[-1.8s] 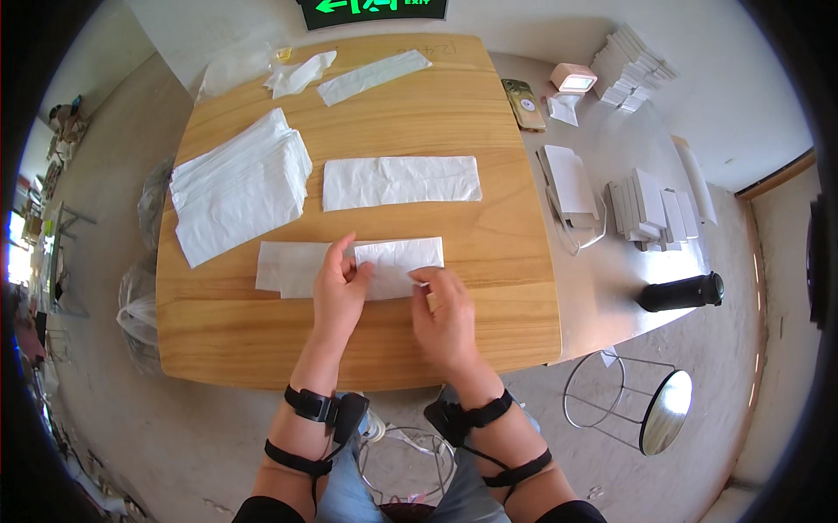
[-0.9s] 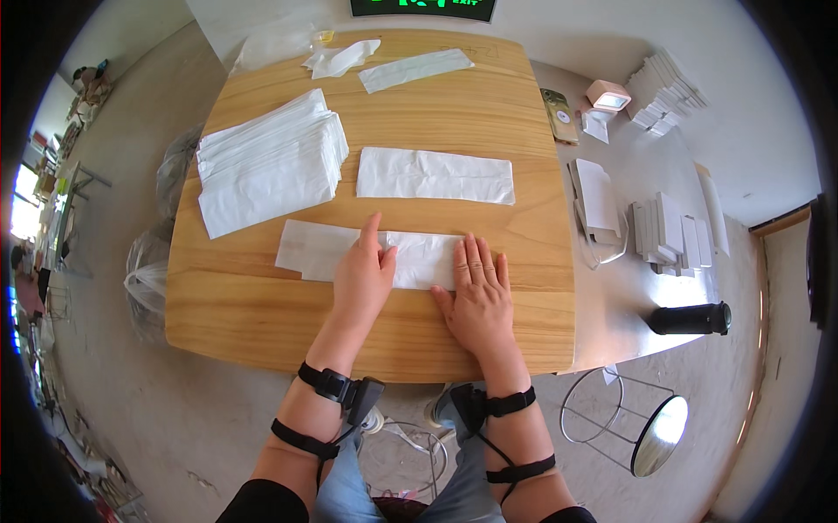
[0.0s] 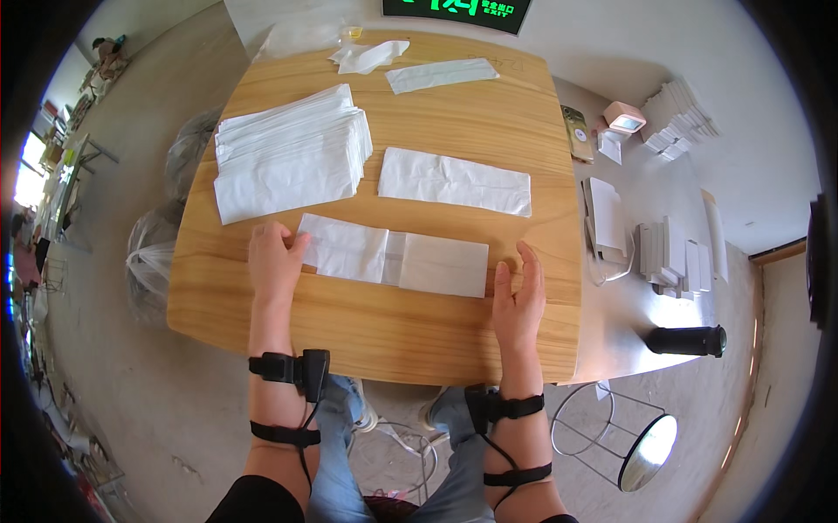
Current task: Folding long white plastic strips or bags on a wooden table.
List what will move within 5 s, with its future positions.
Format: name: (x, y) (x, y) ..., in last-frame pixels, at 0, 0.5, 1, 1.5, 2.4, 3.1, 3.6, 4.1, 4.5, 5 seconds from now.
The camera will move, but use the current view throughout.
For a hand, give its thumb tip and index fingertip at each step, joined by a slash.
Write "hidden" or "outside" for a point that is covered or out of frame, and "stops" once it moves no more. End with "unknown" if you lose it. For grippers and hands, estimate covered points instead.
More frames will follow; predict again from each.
white plastic strip, partly folded: (393, 258) (397, 258) (438, 257) (471, 267) (466, 268) (459, 267) (453, 265) (454, 266) (477, 270) (474, 268)
left hand: (300, 234)/(285, 234) (345, 227)/(337, 210) (366, 234)/(354, 203) (397, 250)/(386, 213) (400, 254)/(395, 218) (383, 238)/(382, 236) (355, 228)/(360, 217) (362, 223)/(366, 215) (408, 238)/(414, 223) (403, 250)/(406, 233)
right hand: (502, 266)/(520, 245) (432, 283)/(454, 242) (492, 262)/(507, 247) (540, 273)/(554, 259) (474, 286)/(501, 247) (444, 296)/(470, 254) (457, 295)/(489, 252) (462, 294)/(494, 253) (410, 301)/(457, 243) (478, 277)/(505, 251)

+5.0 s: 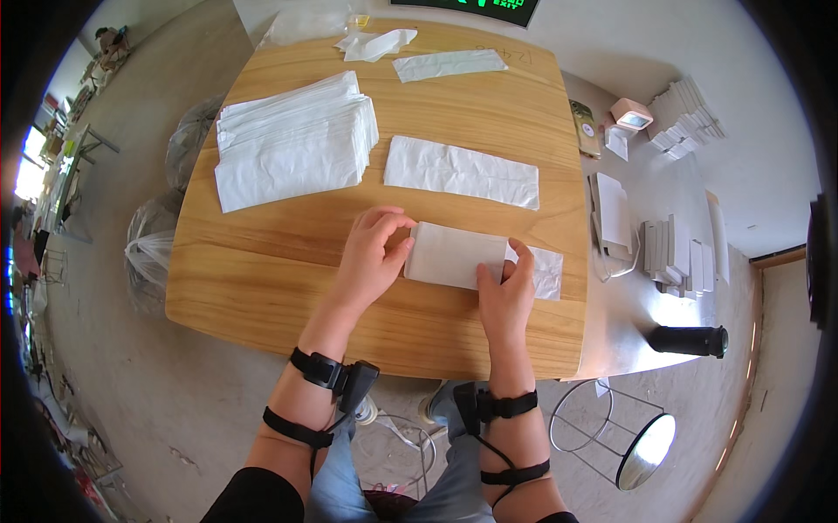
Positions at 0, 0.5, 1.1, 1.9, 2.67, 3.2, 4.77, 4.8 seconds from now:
long white plastic strip: (463, 170) (463, 170) (463, 170) (463, 170) (467, 172) (480, 177) (410, 251) (410, 251)
left hand: (408, 241)/(411, 223) (412, 250)/(418, 228) (408, 254)/(412, 230) (400, 186)/(395, 177) (404, 165)/(401, 162) (412, 176)/(415, 163) (416, 256)/(424, 234) (428, 262)/(436, 241)
right hand: (484, 269)/(511, 243) (479, 268)/(511, 241) (469, 270)/(496, 235) (481, 260)/(500, 235) (504, 258)/(510, 243) (480, 249)/(474, 240) (480, 278)/(500, 256) (479, 278)/(498, 256)

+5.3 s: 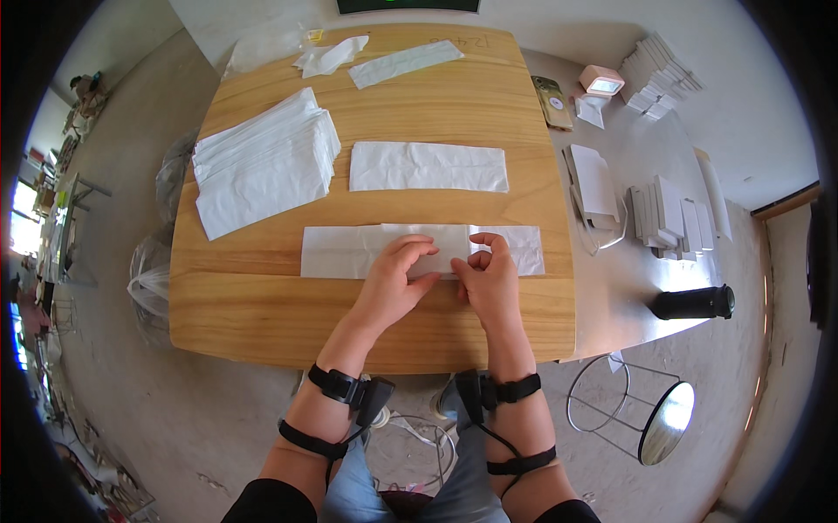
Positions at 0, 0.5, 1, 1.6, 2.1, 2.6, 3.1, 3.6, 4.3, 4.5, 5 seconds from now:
white plastic strip, partly folded: (471, 250) (471, 250) (471, 250) (471, 250) (464, 250) (472, 253) (467, 250) (431, 244) (421, 251) stops
long white plastic strip: (385, 251) (385, 250) (361, 250) (364, 254) (325, 255) stops
left hand: (434, 275)/(434, 253) (423, 255)/(424, 250) (289, 225)/(275, 219) (373, 238)/(367, 209) (430, 262)/(440, 235) (464, 291)/(468, 248) (467, 292)/(477, 255) (361, 220)/(397, 220) (392, 247)/(378, 221) (394, 247)/(379, 220) (392, 244)/(385, 219)
right hand: (454, 261)/(472, 243) (454, 260)/(474, 243) (458, 262)/(478, 244) (464, 263)/(482, 245) (498, 257)/(517, 242) (529, 266)/(543, 265) (514, 257)/(539, 239) (422, 275)/(426, 249) (438, 274)/(456, 230) (432, 276)/(459, 230) (430, 276)/(461, 233)

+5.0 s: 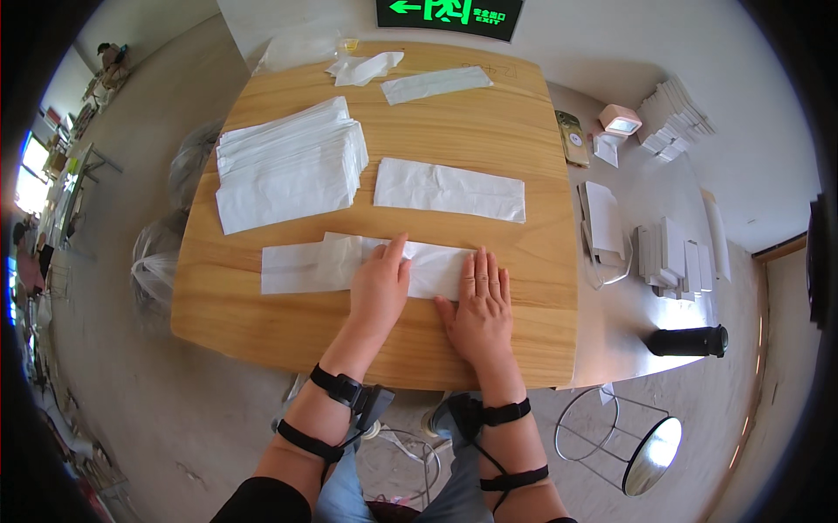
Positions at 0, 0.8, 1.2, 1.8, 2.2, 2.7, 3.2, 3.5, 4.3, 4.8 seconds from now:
long white plastic strip: (338, 264) (352, 263) (357, 261) (432, 261) (463, 270) (471, 274) (459, 274) (459, 273) (458, 273) (452, 273)
left hand: (407, 261)/(403, 236) (274, 261)/(259, 260) (291, 248)/(284, 247) (357, 239)/(347, 216) (391, 255)/(380, 224) (400, 262)/(392, 228) (399, 264)/(393, 240) (391, 254)/(386, 249) (390, 252)/(388, 247) (359, 230)/(363, 224)
right hand: (440, 296)/(474, 257) (469, 282)/(500, 248) (443, 288)/(459, 260) (485, 271)/(500, 258) (529, 277)/(542, 265) (538, 285)/(562, 269) (441, 300)/(468, 257) stops

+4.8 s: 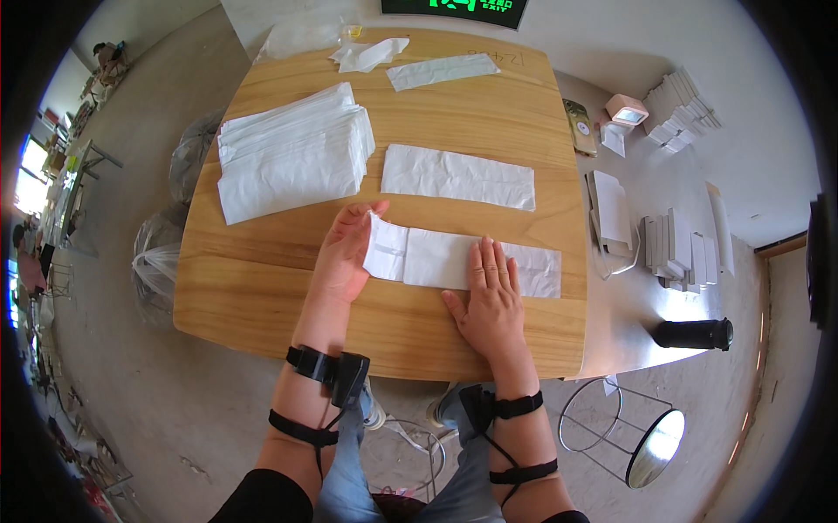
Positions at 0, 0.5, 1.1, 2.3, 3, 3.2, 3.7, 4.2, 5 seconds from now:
long white plastic strip: (461, 261) (476, 262) (479, 263) (480, 263) (495, 265) stops
long white plastic strip: (458, 175) (458, 175) (458, 175) (458, 175) (457, 178) (457, 178) (462, 193) (416, 264) (405, 271)
left hand: (367, 218)/(371, 212) (410, 228)/(409, 209) (406, 249)/(405, 233) (407, 256)/(408, 231) (394, 174)/(385, 172) (393, 176)/(385, 178) (401, 199)/(394, 193) (351, 263)/(356, 228) (350, 265)/(359, 226)
right hand: (450, 289)/(481, 243) (446, 271)/(472, 244) (481, 274)/(501, 253) (441, 284)/(475, 245) (475, 262)/(499, 238) (480, 261)/(494, 242) (468, 253)/(457, 241) (478, 246)/(486, 238) (446, 273)/(459, 270)

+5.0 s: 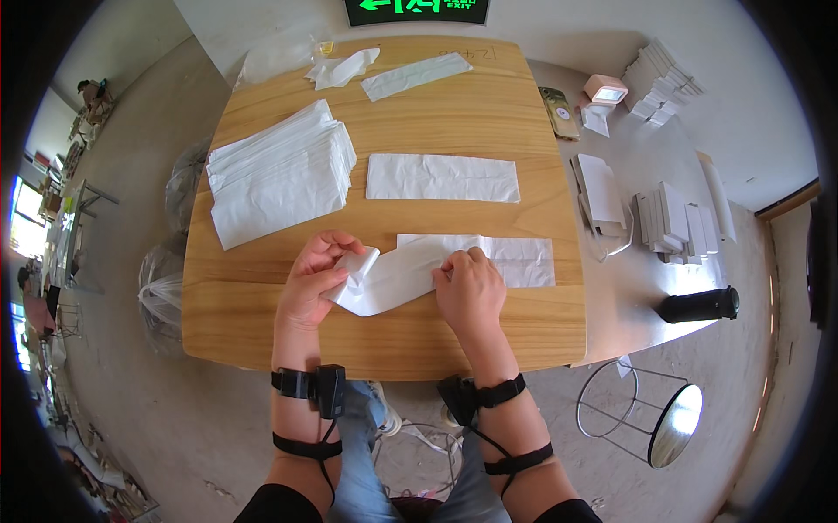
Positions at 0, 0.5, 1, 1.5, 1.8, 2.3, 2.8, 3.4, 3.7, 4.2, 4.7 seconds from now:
long white plastic strip: (397, 276) (397, 265) (402, 262) (397, 262) (397, 262) (397, 262) (396, 263) (372, 266) stops
left hand: (342, 276)/(347, 238) (322, 262)/(325, 230) (324, 263)/(327, 235) (443, 281)/(448, 262) (450, 289)/(450, 261) (445, 275)/(443, 270) (432, 262)/(433, 259) (360, 244)/(348, 219) (379, 243)/(369, 218) (435, 263)/(442, 236) (471, 291)/(479, 252)
right hand: (439, 273)/(451, 269) (473, 272)/(487, 265) (475, 274)/(490, 264) (470, 277)/(485, 260) (470, 273)/(484, 258) (466, 270)/(485, 259) (468, 278)/(485, 257) (474, 273)/(491, 253) (476, 274)/(491, 254) (472, 273)/(489, 254) (544, 271)/(562, 266)

